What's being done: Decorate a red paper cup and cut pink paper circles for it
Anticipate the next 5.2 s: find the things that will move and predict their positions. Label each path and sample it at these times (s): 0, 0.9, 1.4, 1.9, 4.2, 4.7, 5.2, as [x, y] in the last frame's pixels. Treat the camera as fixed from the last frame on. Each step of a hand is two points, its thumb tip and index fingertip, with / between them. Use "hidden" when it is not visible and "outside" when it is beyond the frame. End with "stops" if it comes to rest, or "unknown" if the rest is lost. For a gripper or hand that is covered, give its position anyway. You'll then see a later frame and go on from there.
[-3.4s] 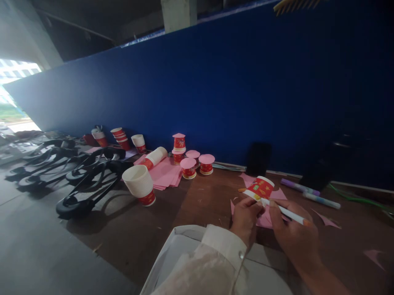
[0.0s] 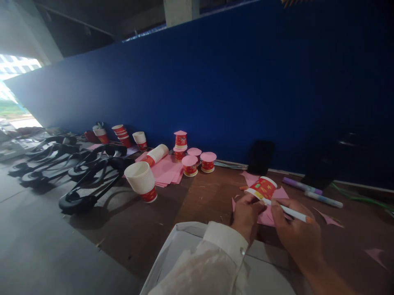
left hand: [271, 202]/[267, 195] [267, 196]/[261, 198] stops

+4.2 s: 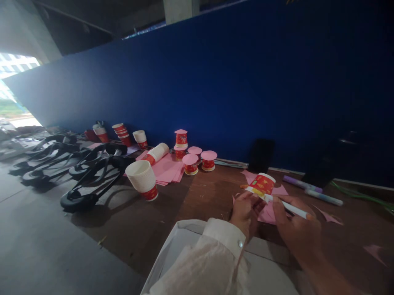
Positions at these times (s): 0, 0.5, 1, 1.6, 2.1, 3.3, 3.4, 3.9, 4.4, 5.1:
red patterned paper cup: hidden [262, 185] [261, 185] [262, 185] [262, 186] [262, 182] [262, 182] [262, 184] [261, 183] [256, 179]

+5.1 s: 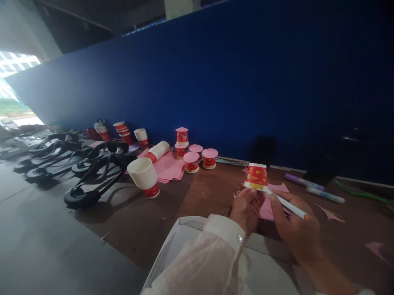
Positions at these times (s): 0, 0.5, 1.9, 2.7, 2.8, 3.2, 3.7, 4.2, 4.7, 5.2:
red patterned paper cup: [257, 176] [258, 177] [262, 179] stops
left hand: [258, 187]/[255, 188] [260, 187]/[256, 189] [267, 187]/[261, 191] [268, 190]/[262, 191] [269, 190]/[264, 192] [273, 193]/[266, 194] stops

